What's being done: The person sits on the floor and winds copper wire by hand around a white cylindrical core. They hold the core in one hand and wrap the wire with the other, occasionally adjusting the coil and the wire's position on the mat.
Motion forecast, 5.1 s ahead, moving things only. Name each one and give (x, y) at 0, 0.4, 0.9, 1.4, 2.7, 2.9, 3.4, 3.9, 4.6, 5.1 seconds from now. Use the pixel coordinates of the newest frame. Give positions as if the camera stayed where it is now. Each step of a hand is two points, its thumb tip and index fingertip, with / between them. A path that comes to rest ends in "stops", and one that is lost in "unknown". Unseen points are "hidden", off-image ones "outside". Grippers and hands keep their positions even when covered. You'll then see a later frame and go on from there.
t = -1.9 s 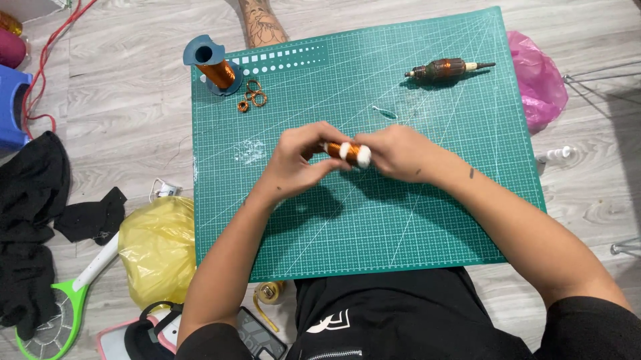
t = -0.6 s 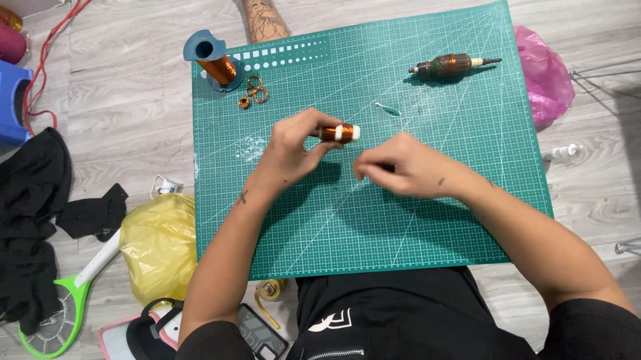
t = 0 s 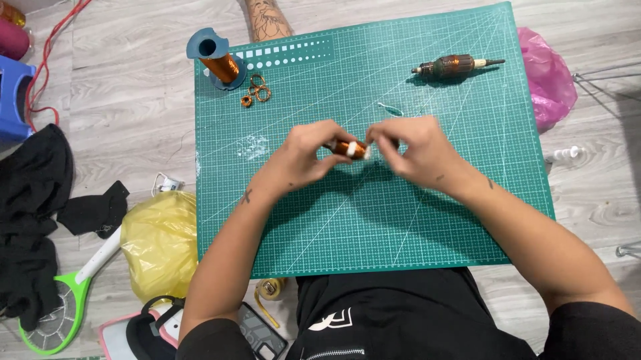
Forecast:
white USB charger core wound with copper wire: (350, 149) (339, 141) (337, 134) (338, 140) (346, 161) (333, 125) (344, 160) (340, 154) (341, 164) (345, 165)
dark brown motor armature: (453, 67) (453, 67) (460, 80) (456, 87) (471, 122) (471, 124) (459, 122) stops
left hand: (348, 157)/(352, 139) (342, 151)/(342, 132) (342, 149)/(339, 130) (340, 153)/(339, 133) (348, 170)/(350, 149) (341, 138)/(337, 115) (347, 167)/(349, 144) (342, 164)/(345, 144) (342, 171)/(344, 151) (344, 173)/(349, 155)
right hand: (375, 138)/(365, 145) (368, 150)/(363, 158) (376, 130)/(369, 138) (367, 143)/(365, 152) (375, 126)/(370, 136) (362, 149)/(365, 154) (371, 129)/(360, 133) (368, 134)/(362, 138) (370, 126)/(361, 131) (370, 131)/(360, 135)

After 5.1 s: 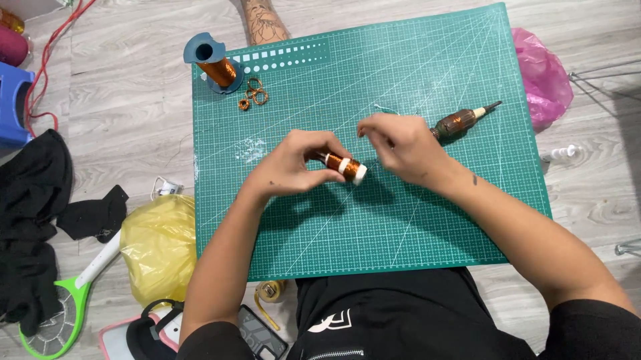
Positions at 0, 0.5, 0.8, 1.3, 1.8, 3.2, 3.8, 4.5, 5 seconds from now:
white USB charger core wound with copper wire: (344, 166) (332, 144) (330, 135) (339, 140) (341, 154) (341, 149) (349, 154) (346, 144) (340, 133)
dark brown motor armature: (456, 124) (456, 126) (455, 132) (453, 137) (433, 137) (432, 137) (424, 151) stops
left hand: (342, 174)/(347, 156) (334, 155)/(335, 137) (335, 149)/(334, 128) (342, 151)/(340, 133) (345, 167)/(344, 144) (346, 164)/(353, 139) (354, 166)/(366, 146) (355, 158)/(363, 132) (349, 143)/(353, 119)
right hand: (368, 132)/(358, 136) (370, 131)/(358, 134) (358, 160)/(352, 162) (367, 149)/(364, 158) (361, 139)/(354, 147) (364, 134)/(362, 135) (370, 136)/(366, 136) (441, 154)/(407, 124) (445, 154)/(419, 132)

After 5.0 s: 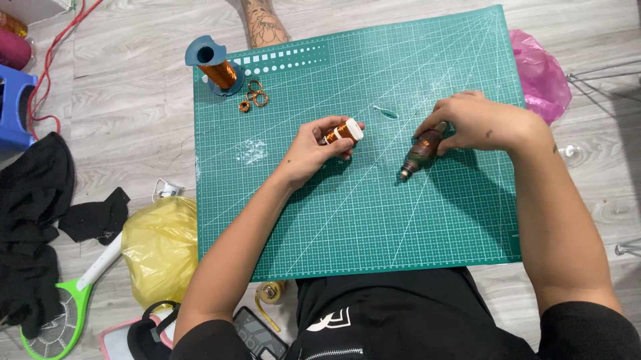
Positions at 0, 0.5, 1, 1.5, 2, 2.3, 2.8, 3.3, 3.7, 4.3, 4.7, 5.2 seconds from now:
white USB charger core wound with copper wire: (342, 133) (293, 100) (151, 80) (184, 94) (313, 129) (319, 125) (318, 127) (347, 147) (358, 154) (368, 170) (315, 114) (360, 168)
dark brown motor armature: (425, 147) (419, 109) (439, 83) (433, 74) (440, 86) (440, 97) (439, 120) (441, 145) (441, 141) (441, 136) stops
left hand: (351, 143)/(355, 120) (306, 107)/(305, 87) (155, 80)/(146, 60) (194, 110)/(186, 74) (329, 142)/(325, 112) (331, 137)/(330, 109) (336, 136)/(328, 109) (353, 158)/(359, 133) (360, 162)/(365, 142) (364, 171)/(370, 159) (324, 124)/(318, 101) (356, 173)/(363, 157)
right hand: (446, 155)/(420, 133) (429, 125)/(423, 100) (450, 96)/(450, 71) (440, 88)/(443, 59) (362, 144)/(345, 103) (359, 137)/(339, 126) (361, 153)/(347, 149) (367, 151)/(354, 150) (379, 125)/(367, 125) (382, 117)/(360, 120) (351, 168)/(338, 169) (386, 124)/(371, 129)

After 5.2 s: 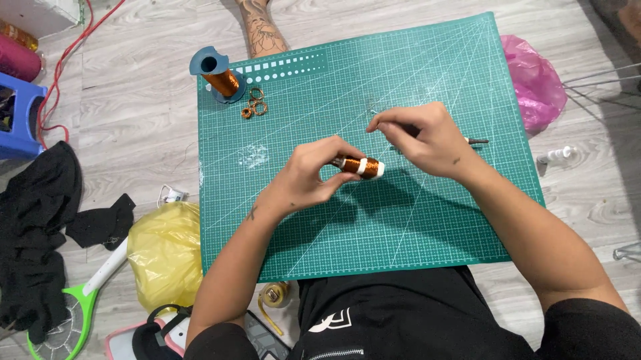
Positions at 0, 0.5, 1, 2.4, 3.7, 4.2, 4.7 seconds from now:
white USB charger core wound with copper wire: (361, 167) (313, 116) (357, 181) (330, 138) (329, 173) (333, 164) (336, 164)
left hand: (356, 172)/(363, 156) (318, 127)/(314, 108) (354, 182)/(359, 167) (332, 148)/(333, 131) (331, 180)/(333, 164) (332, 171)/(335, 155) (336, 171)/(337, 153)
right hand: (385, 124)/(371, 129) (358, 178)/(353, 193) (366, 155)/(351, 164) (355, 184)/(341, 193) (355, 168)/(339, 173) (352, 167)/(343, 175) (361, 155)/(347, 162)

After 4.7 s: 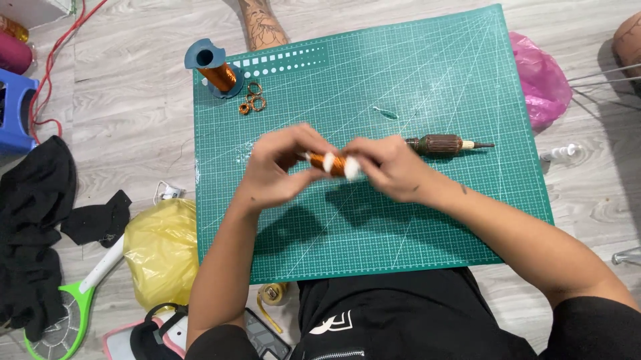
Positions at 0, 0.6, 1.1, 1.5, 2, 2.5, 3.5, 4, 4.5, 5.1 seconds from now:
white USB charger core wound with copper wire: (333, 164) (325, 143) (327, 142) (336, 149) (330, 154) (338, 160) (318, 122) (317, 115) (336, 139) (323, 141)
left hand: (333, 171)/(333, 152) (327, 155)/(327, 136) (331, 153)/(329, 133) (331, 159)/(335, 141) (330, 166)/(329, 143) (332, 169)/(334, 151) (319, 132)/(316, 113) (323, 121)/(313, 99) (343, 150)/(345, 121) (339, 152)/(345, 139)
right hand: (358, 153)/(344, 161) (348, 174)/(345, 185) (351, 169)/(343, 179) (361, 166)/(360, 180) (351, 172)/(351, 183) (368, 148)/(360, 153) (358, 148)/(351, 162) (367, 141)/(358, 150) (363, 142)/(358, 153) (358, 151)/(357, 156)

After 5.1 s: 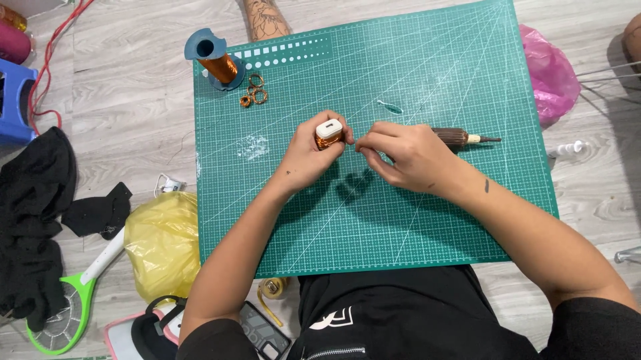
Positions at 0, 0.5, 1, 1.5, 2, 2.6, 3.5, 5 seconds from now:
white USB charger core wound with copper wire: (329, 134) (317, 130) (310, 131) (332, 149) (343, 168) (303, 122) (264, 112) (313, 138)
left hand: (344, 146)/(351, 132) (350, 136)/(337, 128) (345, 135)/(330, 129) (355, 142)/(346, 143) (357, 146)/(358, 154) (332, 122)/(320, 120) (301, 114)/(285, 105) (339, 144)/(333, 139)
right hand: (365, 144)/(364, 150) (367, 138)/(365, 138) (372, 134)/(372, 133) (368, 137)/(367, 139) (379, 124)/(378, 125) (379, 131)/(382, 133) (409, 89)/(405, 79) (364, 159)/(347, 129)

